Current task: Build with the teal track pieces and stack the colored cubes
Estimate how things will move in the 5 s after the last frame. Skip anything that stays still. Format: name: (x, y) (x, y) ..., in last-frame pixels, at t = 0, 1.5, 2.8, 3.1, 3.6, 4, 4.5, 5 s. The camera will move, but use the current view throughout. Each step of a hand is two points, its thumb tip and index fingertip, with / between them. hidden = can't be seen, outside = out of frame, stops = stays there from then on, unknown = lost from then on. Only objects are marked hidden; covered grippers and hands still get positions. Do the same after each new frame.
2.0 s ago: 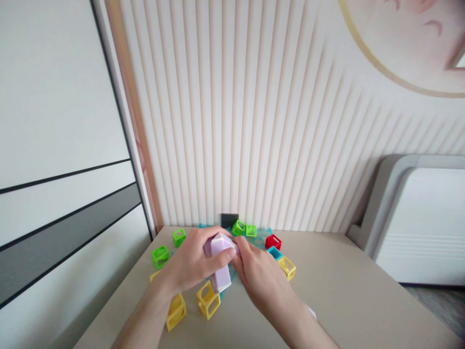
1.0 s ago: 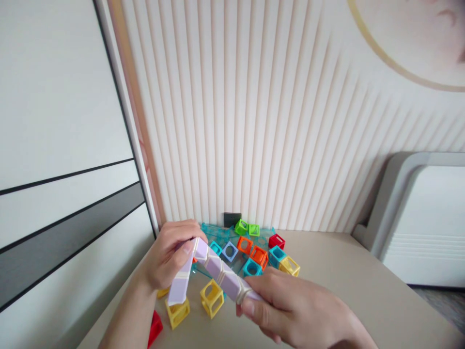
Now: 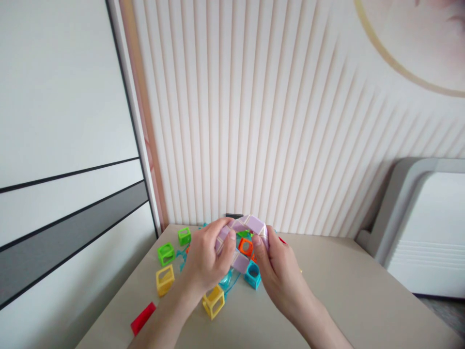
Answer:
lilac and white snake puzzle: (241, 236) (240, 241) (237, 234) (236, 223) (237, 247) (237, 260) (243, 229) (241, 241)
left hand: (233, 232)/(236, 224) (225, 244)/(229, 225) (225, 226)/(212, 258) (214, 212)/(212, 238) (228, 239)/(220, 236) (213, 234)/(216, 235) (238, 235)/(229, 210) (235, 236)/(227, 215)
right hand: (253, 237)/(253, 245) (263, 251)/(267, 293) (254, 231)/(257, 227) (265, 222)/(262, 215) (250, 253)/(261, 265) (257, 300)/(276, 303) (253, 243)/(253, 254) (252, 228)/(254, 233)

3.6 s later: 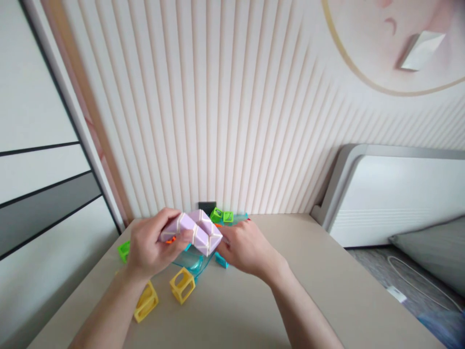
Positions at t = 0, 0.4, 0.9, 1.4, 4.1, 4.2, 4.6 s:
lilac and white snake puzzle: (198, 232) (194, 245) (206, 213) (208, 226) (209, 259) stops
left hand: (189, 225)/(180, 224) (168, 222)/(176, 223) (203, 221)/(195, 197) (203, 222)/(196, 203) unknown
right hand: (216, 236)/(227, 245) (215, 279)/(235, 277) (218, 226)/(219, 236) (221, 212)/(223, 217) (277, 232)/(284, 255) (261, 218)/(268, 239) (237, 259)/(235, 246)

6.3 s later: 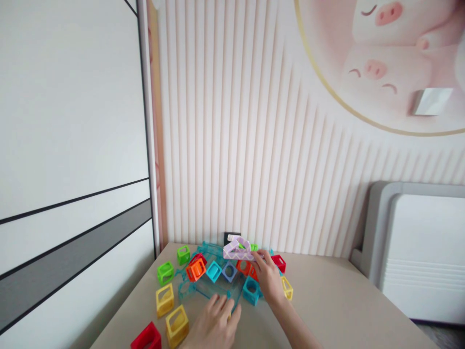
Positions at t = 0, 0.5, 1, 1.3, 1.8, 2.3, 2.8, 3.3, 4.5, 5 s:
yellow hollow cube: hidden hidden hidden (223, 320) (218, 311) (223, 304) (226, 290) (222, 296) (227, 304) (228, 305)
yellow hollow cube: (286, 289) (286, 289) (286, 289) (286, 289) (286, 289) (286, 289) (286, 289) (286, 289) (280, 280) (285, 275)
left hand: (233, 321)/(239, 307) (233, 318)/(236, 322) (228, 310)/(231, 315) (229, 312)/(230, 323) (224, 308)/(230, 302) (226, 305)/(230, 292) (227, 296)/(223, 276) (225, 296)/(225, 284) (232, 310)/(231, 296) (232, 311)/(232, 298)
right hand: (255, 260)/(250, 253) (256, 277)/(250, 262) (233, 313)/(223, 295) (232, 315)/(225, 307) (229, 326)/(222, 299) (228, 332)/(225, 303) (232, 314)/(232, 295) (240, 308)/(229, 296) (273, 275)/(276, 273) (280, 269)/(280, 273)

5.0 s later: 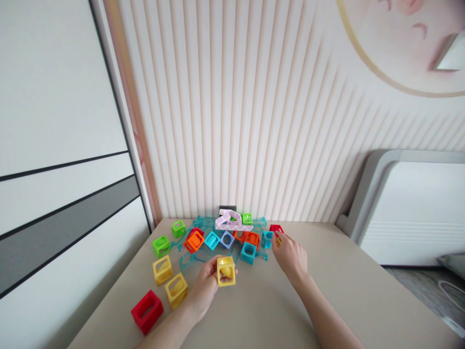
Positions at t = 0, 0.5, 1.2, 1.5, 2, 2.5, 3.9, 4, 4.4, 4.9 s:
yellow hollow cube: (226, 271) (226, 273) (218, 268) (219, 265) (225, 269) (226, 266) (223, 255) (221, 251) (224, 246) (230, 247)
yellow hollow cube: (279, 240) (252, 254) (243, 261) (245, 260) (243, 264) (246, 262) (239, 264) (236, 261) (227, 265) (231, 266)
left hand: (231, 274)/(229, 264) (231, 272)/(230, 261) (225, 269)/(231, 261) (226, 265)/(227, 256) (231, 272)/(231, 263) (225, 266)/(229, 259) (228, 268)/(228, 247) (226, 264)/(224, 244) (220, 258)/(221, 243) (223, 261)/(226, 242)
right hand: (275, 236)/(274, 239) (260, 242)/(251, 243) (243, 257)/(239, 247) (243, 259)/(242, 248) (241, 266)/(240, 251) (245, 262)/(243, 250) (239, 275)/(236, 266) (238, 276)/(235, 265) (240, 272)/(235, 258) (242, 257)/(233, 248)

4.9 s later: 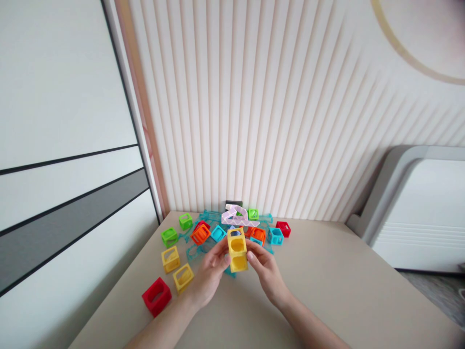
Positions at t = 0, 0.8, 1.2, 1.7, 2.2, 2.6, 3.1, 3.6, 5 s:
yellow hollow cube: (237, 241) (238, 247) (238, 245) (239, 246) (239, 252) (239, 253) (239, 251) (240, 258) (239, 259)
yellow hollow cube: (238, 261) (235, 265) (237, 268) (241, 269) (244, 276) (247, 276) (246, 272) (257, 268) (252, 274)
yellow hollow cube: (171, 259) (171, 259) (171, 259) (171, 259) (171, 259) (170, 259) (167, 236) (231, 235) (250, 244)
left hand: (230, 255)/(233, 236) (232, 262)/(229, 237) (233, 258)/(234, 251) (233, 258)/(231, 259) (178, 248)/(181, 242) (170, 266)/(175, 252) (168, 239)/(163, 226) (226, 238)/(222, 222) (243, 257)/(239, 240)
right hand: (249, 253)/(240, 243) (245, 259)/(233, 258) (248, 252)/(238, 265) (250, 250)/(236, 259) (251, 252)/(239, 263) (253, 251)/(241, 264) (252, 250)/(241, 258) (249, 251)/(243, 255) (257, 246)/(253, 235)

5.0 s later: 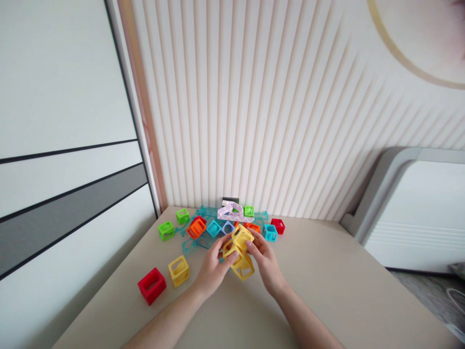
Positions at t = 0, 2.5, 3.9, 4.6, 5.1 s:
yellow hollow cube: (243, 267) hidden (244, 260) stops
yellow hollow cube: (243, 238) hidden (233, 235) stops
yellow hollow cube: (179, 270) (174, 255) (257, 247) (259, 242) (257, 242)
right hand: (249, 240)/(246, 230) (179, 262)/(170, 255) (266, 243)/(259, 242) (259, 241)/(260, 236) (257, 247)/(259, 233)

